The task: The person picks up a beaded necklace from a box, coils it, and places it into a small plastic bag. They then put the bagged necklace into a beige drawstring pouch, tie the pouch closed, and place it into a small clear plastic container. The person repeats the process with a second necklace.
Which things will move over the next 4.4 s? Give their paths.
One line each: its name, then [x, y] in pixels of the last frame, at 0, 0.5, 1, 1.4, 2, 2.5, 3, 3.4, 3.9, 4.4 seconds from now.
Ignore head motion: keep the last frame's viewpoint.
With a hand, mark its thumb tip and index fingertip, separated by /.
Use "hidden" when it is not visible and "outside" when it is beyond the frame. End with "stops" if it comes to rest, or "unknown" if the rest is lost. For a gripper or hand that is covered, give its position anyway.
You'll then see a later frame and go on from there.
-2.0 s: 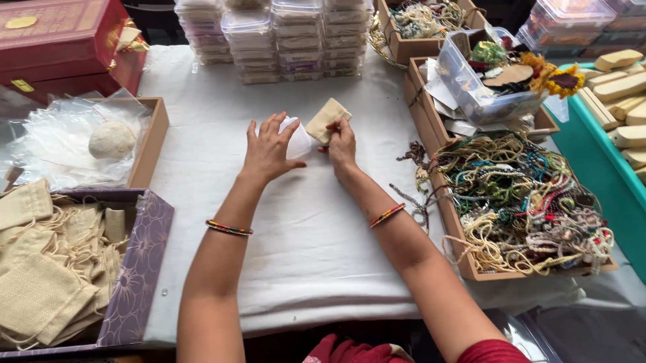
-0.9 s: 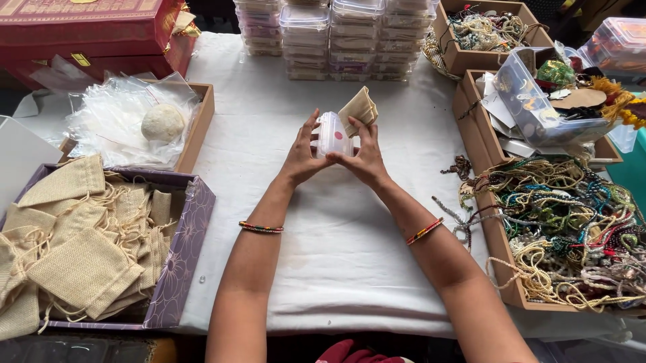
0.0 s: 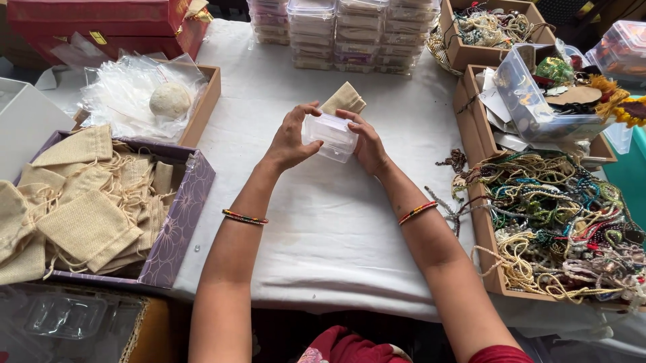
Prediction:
beige drawstring pouch: [343, 102] [340, 106] [346, 111] [348, 107] [348, 115] [321, 143] [323, 144] [326, 144] [324, 145] [328, 150]
small clear hinged plastic container: [330, 138] [335, 150] [338, 150] [339, 152] [327, 137] [328, 134] [328, 134] [327, 133] [329, 137] [328, 146]
clear plastic container with red sticker: [329, 132] [333, 139] outside hidden hidden hidden hidden hidden hidden hidden
left hand: [322, 144]/[318, 113] [322, 149]/[324, 140] [21, 170]/outside [324, 127]/[315, 122] [305, 140]/[316, 124] [303, 135]/[319, 128] [327, 155]/[326, 125] [318, 151]/[323, 125] [314, 158]/[328, 136] [329, 160]/[298, 103]
right hand: [351, 125]/[338, 110] [357, 124]/[334, 119] [364, 117]/[347, 114] [366, 118]/[348, 114] [356, 124]/[369, 105] [334, 148]/[329, 141] [333, 152]/[338, 148] [344, 159]/[341, 152] [345, 160]/[338, 150] [349, 139]/[358, 118]

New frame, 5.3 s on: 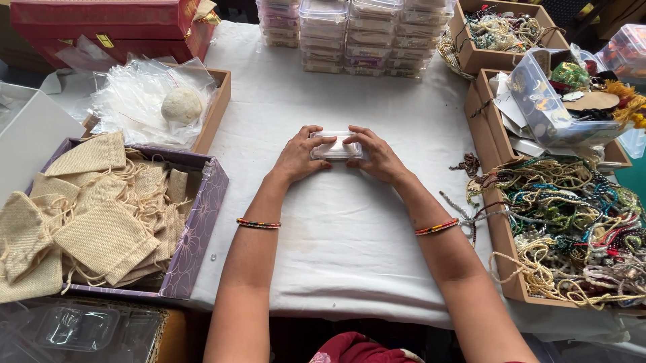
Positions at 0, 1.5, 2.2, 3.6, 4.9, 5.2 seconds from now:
small clear hinged plastic container: [336, 145] outside hidden hidden hidden hidden
grey beaded necklace: hidden hidden hidden hidden [580, 196] [550, 144]
left hand: [329, 170]/[336, 142] [335, 138]/[328, 140] [326, 140]/[324, 141] [317, 135]/[317, 138] [319, 138]/[319, 141] [321, 139]/[321, 141]
right hand: [347, 168]/[343, 146] outside [503, 161]/[511, 139] [580, 208]/[577, 202] [596, 197]/[603, 189] [613, 120]/[638, 115]

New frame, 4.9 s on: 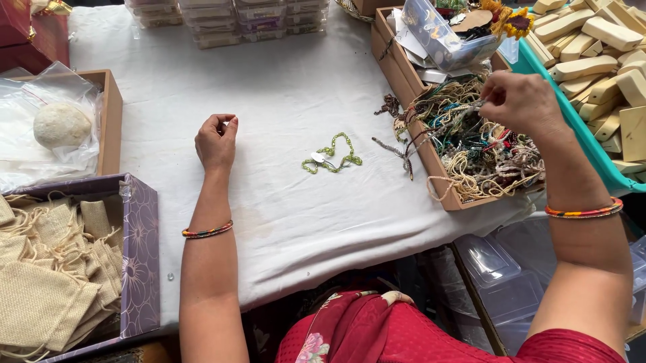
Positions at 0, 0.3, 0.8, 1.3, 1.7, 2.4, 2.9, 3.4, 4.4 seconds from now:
green beaded necklace with white tag: [333, 156] [333, 156] [333, 156] [262, 125] [269, 110] [269, 96] [277, 91] [277, 99] [281, 99]
grey beaded necklace: [474, 109] [441, 69] [311, 145] [254, 109] [264, 93] [273, 80] [275, 80] [276, 95] [274, 94]
left hand: [233, 119]/[235, 123] [237, 120]/[237, 122] [292, 146]/[279, 135] [237, 121]/[243, 119] [227, 106]/[234, 94] [251, 104]/[251, 104] [251, 100]/[248, 84] [233, 102]/[236, 100] [280, 76]/[271, 73]
right hand: [486, 107]/[489, 98] [482, 35]/[499, 26] [323, 161]/[318, 140] [276, 114]/[269, 106] [300, 83]/[297, 79] [283, 75]/[282, 76] [311, 80]/[306, 60] [315, 91]/[315, 86] [273, 100]/[272, 99]

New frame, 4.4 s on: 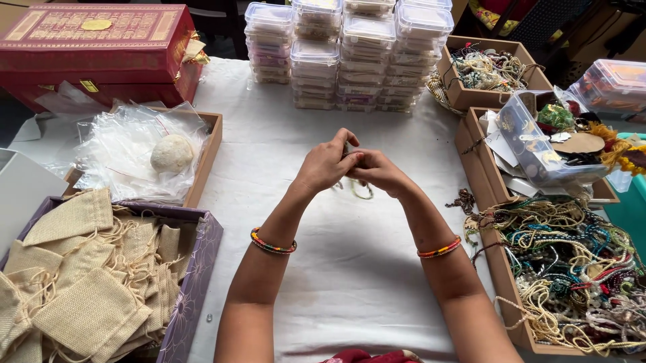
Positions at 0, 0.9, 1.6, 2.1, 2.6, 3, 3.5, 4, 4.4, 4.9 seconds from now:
green beaded necklace with white tag: [355, 176] [348, 167] [349, 175] [343, 180] [352, 173] [336, 162] [351, 162] [358, 168] [345, 129] [354, 154]
grey beaded necklace: [348, 166] [387, 199] [369, 185] [365, 187] [367, 186] [338, 131] [357, 152] [361, 186] [344, 127] [351, 154]
left hand: [360, 153]/[351, 147] [345, 131]/[342, 151] [356, 141]/[352, 162] [350, 143]/[354, 158] [347, 139]/[355, 155] [343, 132]/[340, 137] [348, 137]/[363, 155] [357, 148]/[361, 175] [342, 135]/[354, 117] [354, 166]/[351, 168]
right hand: [346, 171]/[345, 169] [374, 143]/[382, 126] [374, 143]/[369, 152] [368, 161]/[361, 150] [364, 150]/[361, 154] [330, 174]/[339, 174] [368, 147]/[360, 161] [370, 156]/[371, 155] [354, 154]/[351, 136] [369, 159]/[378, 152]

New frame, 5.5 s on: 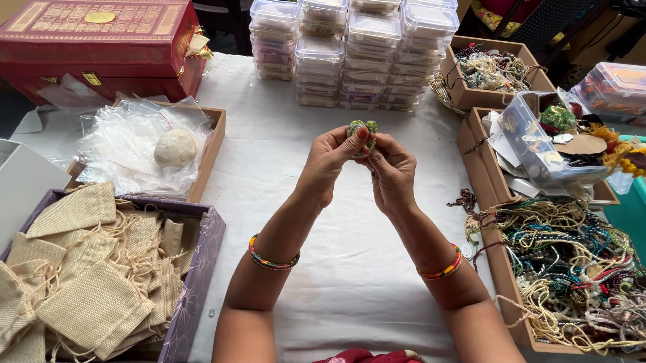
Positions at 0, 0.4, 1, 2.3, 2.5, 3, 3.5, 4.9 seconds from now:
green beaded necklace with white tag: [361, 134] [353, 121] [369, 150] [336, 159] stops
grey beaded necklace: [358, 133] [352, 122] [368, 150] [336, 157] [337, 160] [339, 160] [340, 159] [340, 155]
left hand: [359, 134]/[369, 139] [359, 133]/[365, 129] [367, 164]/[378, 155] [331, 160]/[338, 161] [334, 158]/[339, 163] [333, 160]/[339, 157] [332, 158]/[336, 162] [336, 151]/[345, 151]
right hand: [370, 148]/[367, 137] [345, 165]/[345, 158] [365, 157]/[367, 131] [342, 161]/[337, 147] [343, 161]/[340, 152] [343, 158]/[346, 153] [340, 164]/[344, 155] [349, 158]/[349, 158]

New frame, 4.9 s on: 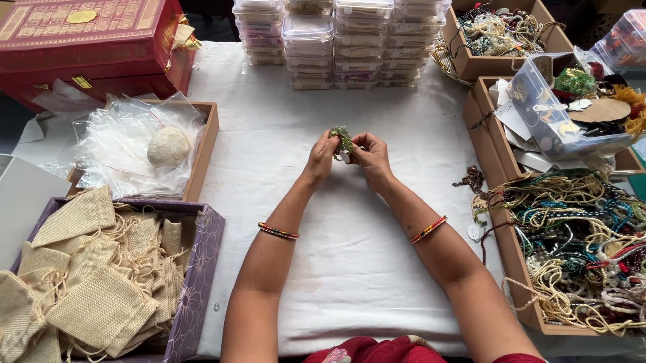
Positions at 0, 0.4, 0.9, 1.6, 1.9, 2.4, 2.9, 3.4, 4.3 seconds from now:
green beaded necklace with white tag: [341, 142] [327, 135] [330, 143] [343, 146] [335, 150] [334, 145] [345, 146] [354, 147] [338, 146]
grey beaded necklace: [340, 139] [326, 129] [329, 140] [342, 145] [336, 146] [333, 142] hidden hidden [337, 143]
left hand: [335, 136]/[345, 135] [321, 131]/[335, 128] [327, 138]/[322, 143] [341, 138]/[334, 155] [334, 131]/[334, 153] [328, 128]/[336, 138] [351, 151]/[345, 138] [350, 153]/[353, 127] [195, 117]/[172, 107]
right hand: [350, 142]/[350, 142] [333, 152]/[331, 147] [338, 157]/[335, 152] [344, 147]/[344, 142] [339, 149]/[337, 144] [350, 130]/[334, 138] [354, 127]/[338, 142] [358, 129]/[340, 132] [351, 123]/[331, 132]

